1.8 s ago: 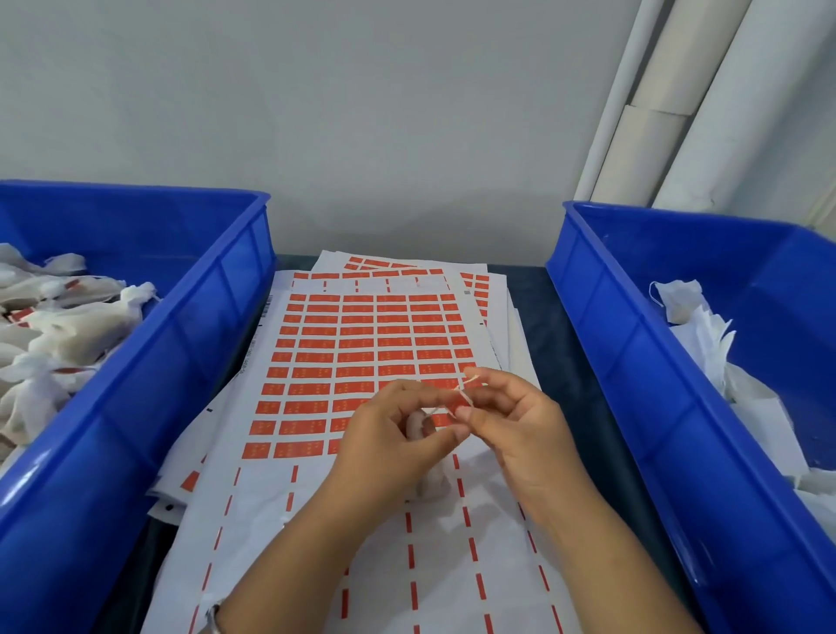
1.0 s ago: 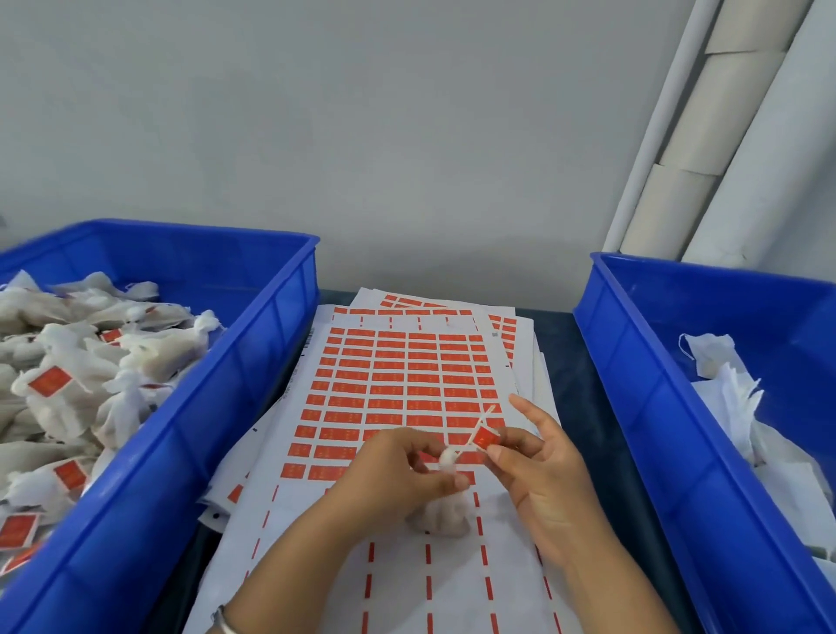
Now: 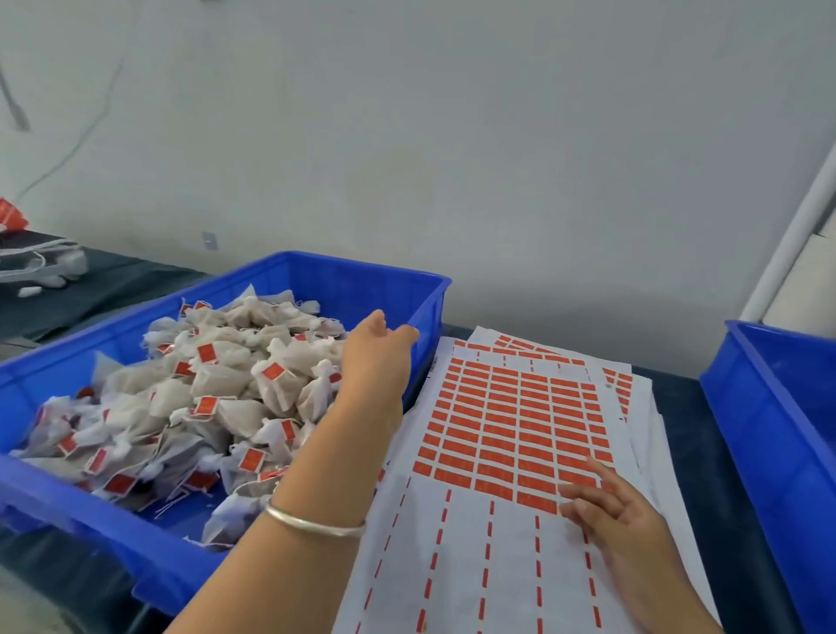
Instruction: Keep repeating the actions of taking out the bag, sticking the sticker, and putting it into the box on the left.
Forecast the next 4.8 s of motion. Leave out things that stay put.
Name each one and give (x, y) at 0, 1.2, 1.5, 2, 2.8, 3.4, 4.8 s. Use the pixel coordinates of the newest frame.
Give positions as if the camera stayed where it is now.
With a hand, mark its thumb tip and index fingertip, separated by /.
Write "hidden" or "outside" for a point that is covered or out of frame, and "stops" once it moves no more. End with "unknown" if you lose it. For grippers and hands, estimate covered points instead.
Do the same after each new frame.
white drawstring pouch: hidden outside outside outside (577, 445) (564, 488) (564, 524)
left hand: (404, 323)/(376, 305) (588, 530)/(572, 481) (584, 532)/(568, 483) (587, 530)/(569, 480) (517, 442)/(523, 451) (552, 486)/(555, 460) (501, 441)/(496, 434)
right hand: (565, 494)/(575, 462) outside outside outside (572, 441)/(576, 436) (566, 472)/(574, 455) (528, 512)/(532, 504)

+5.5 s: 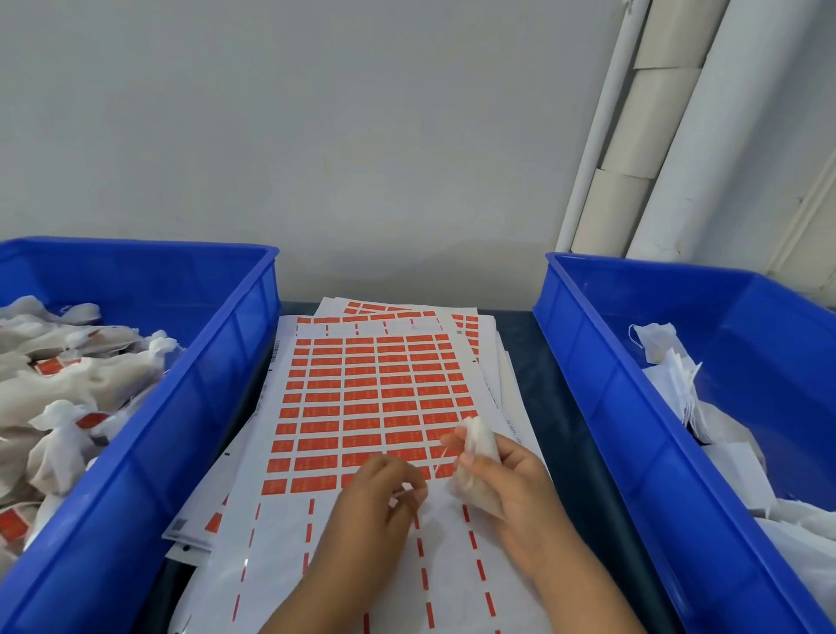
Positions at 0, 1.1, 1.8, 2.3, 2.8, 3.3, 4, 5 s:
white drawstring pouch: (477, 468) (435, 490) (436, 491) (436, 482) (456, 511) (449, 510) (434, 510) (430, 543)
left hand: (421, 477)/(430, 481) (404, 457)/(412, 463) (407, 465)/(409, 466) (411, 467)/(407, 473) (446, 486)/(448, 478) (438, 488)/(436, 481) (423, 483)/(415, 501) (372, 449)/(375, 460)
right hand: (449, 446)/(443, 438) (405, 486)/(416, 469) (408, 474)/(412, 468) (420, 465)/(421, 471) (435, 463)/(425, 461) (425, 467)/(415, 474) (415, 466)/(409, 474) (400, 502)/(392, 478)

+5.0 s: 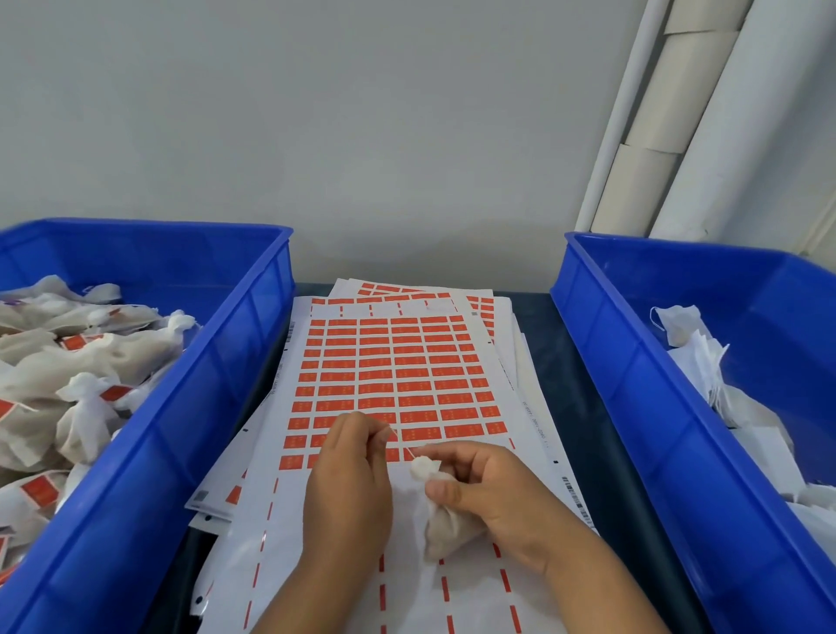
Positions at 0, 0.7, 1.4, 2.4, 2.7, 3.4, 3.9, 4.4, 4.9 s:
white drawstring pouch: (445, 519) (481, 504) (527, 481) (509, 492) (504, 488) (447, 501) (451, 507) (451, 506) (456, 502)
red sticker label: hidden hidden (453, 450) hidden hidden (450, 405) (473, 428) (481, 432) (493, 438)
left hand: (387, 427)/(391, 437) (422, 444)/(402, 407) (478, 459)/(450, 414) (463, 432)/(455, 425) (448, 421)/(444, 423) (426, 393)/(452, 405) (441, 403)/(471, 409) (448, 408)/(477, 418) (485, 428)/(501, 433)
right hand: (416, 478)/(408, 455) (472, 421)/(453, 411) (534, 408)/(509, 414) (500, 414)/(482, 409) (495, 409)/(480, 409) (461, 428)/(454, 437) (482, 411)/(478, 406) (489, 410)/(483, 415) (492, 410)/(486, 408)

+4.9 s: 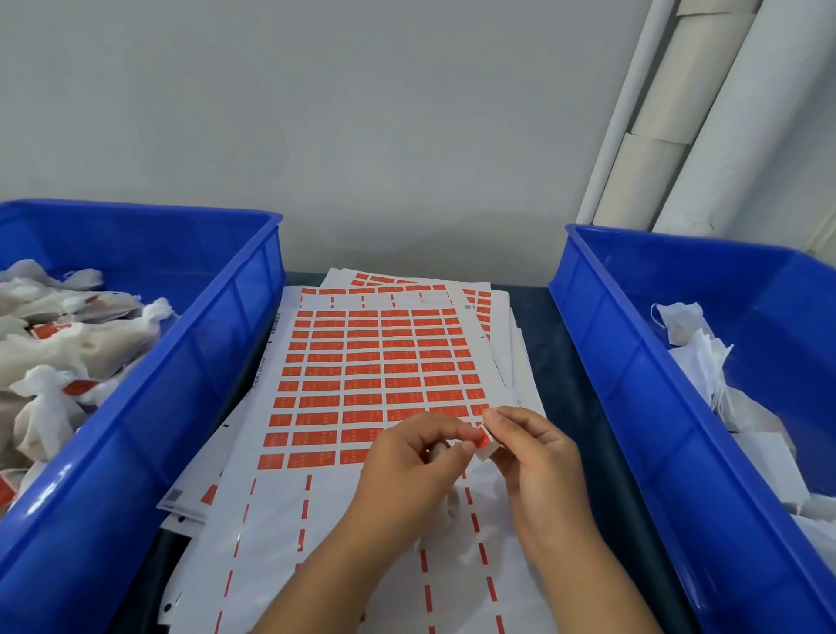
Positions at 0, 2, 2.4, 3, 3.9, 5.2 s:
white drawstring pouch: hidden hidden hidden (713, 383) (712, 376) (501, 373)
right hand: (484, 411)/(477, 408) (461, 407)/(448, 401) (687, 245)/(654, 256) (725, 411)/(724, 424) (712, 385)/(710, 406) (531, 298)/(541, 319)

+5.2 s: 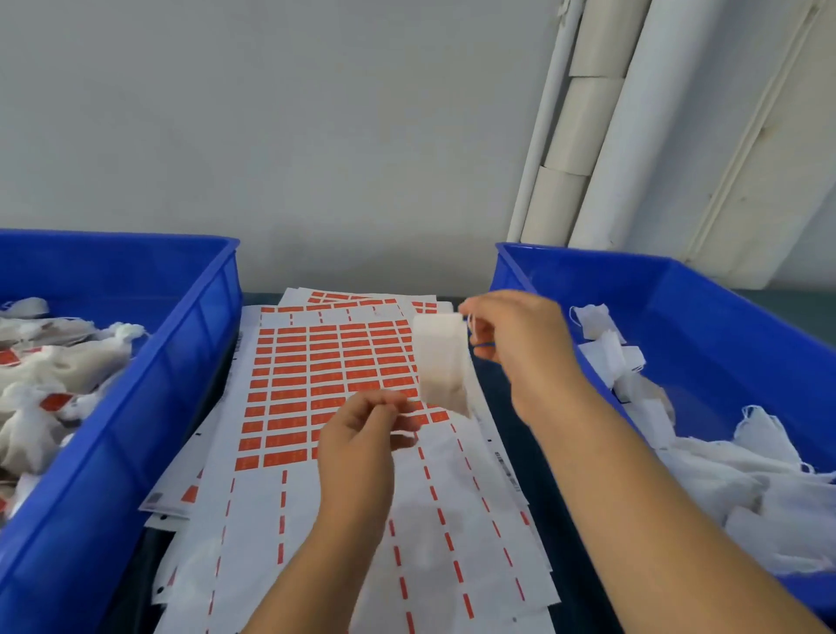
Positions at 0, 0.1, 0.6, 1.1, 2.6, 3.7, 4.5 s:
white drawstring pouch: (441, 362) (425, 382) (373, 429) (374, 426) (439, 417) (400, 443) (400, 442)
left hand: (383, 394)/(406, 395) (392, 373)/(422, 387) (375, 411)/(386, 444) (371, 402)/(387, 427) (392, 423)/(387, 446) (376, 410)/(386, 417) (374, 417)/(380, 424)
right hand: (461, 301)/(468, 316) (429, 338)/(430, 355) (380, 412)/(381, 422) (361, 424)/(350, 393) (423, 388)/(408, 385) (373, 446)/(389, 435) (378, 427)/(380, 426)

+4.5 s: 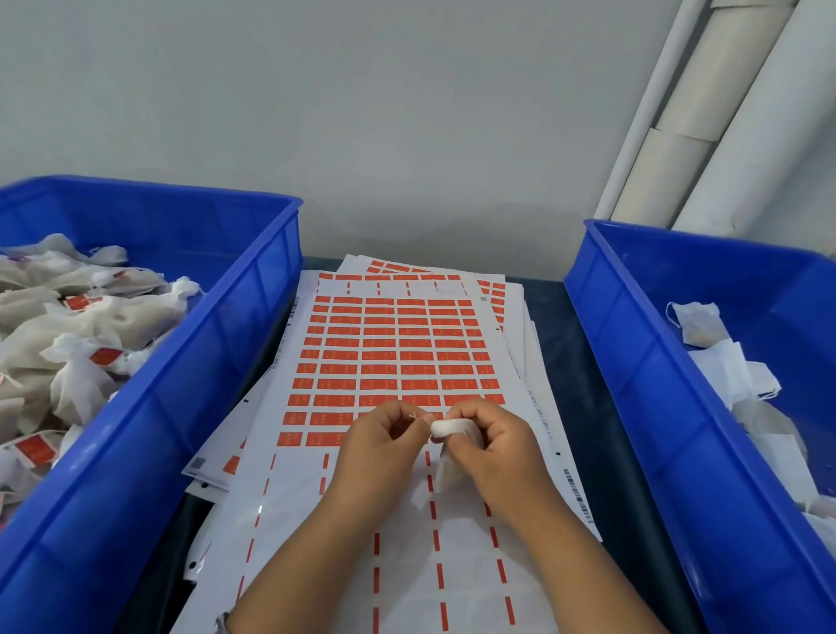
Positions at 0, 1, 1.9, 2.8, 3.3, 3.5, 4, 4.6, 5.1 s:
white drawstring pouch: (456, 442) (463, 460) (459, 475) (494, 477) (492, 482) (490, 482) (489, 485) (448, 518) (444, 531)
red sticker label: hidden hidden hidden (413, 439) (413, 439) (422, 441) (400, 431) (373, 419) (377, 402)
left hand: (428, 409)/(435, 419) (460, 433)/(454, 419) (386, 385)/(382, 377) (440, 441)/(413, 396) (434, 442)/(415, 405) (430, 436)/(419, 413) (426, 426)/(419, 416) (388, 397)/(389, 405) (371, 381)/(378, 399)
right hand: (432, 422)/(435, 421) (449, 421)/(435, 411) (421, 454)/(414, 409) (472, 393)/(453, 401) (468, 397)/(452, 399) (468, 396)/(452, 400) (467, 397)/(452, 399) (438, 433)/(423, 431) (411, 470)/(390, 465)

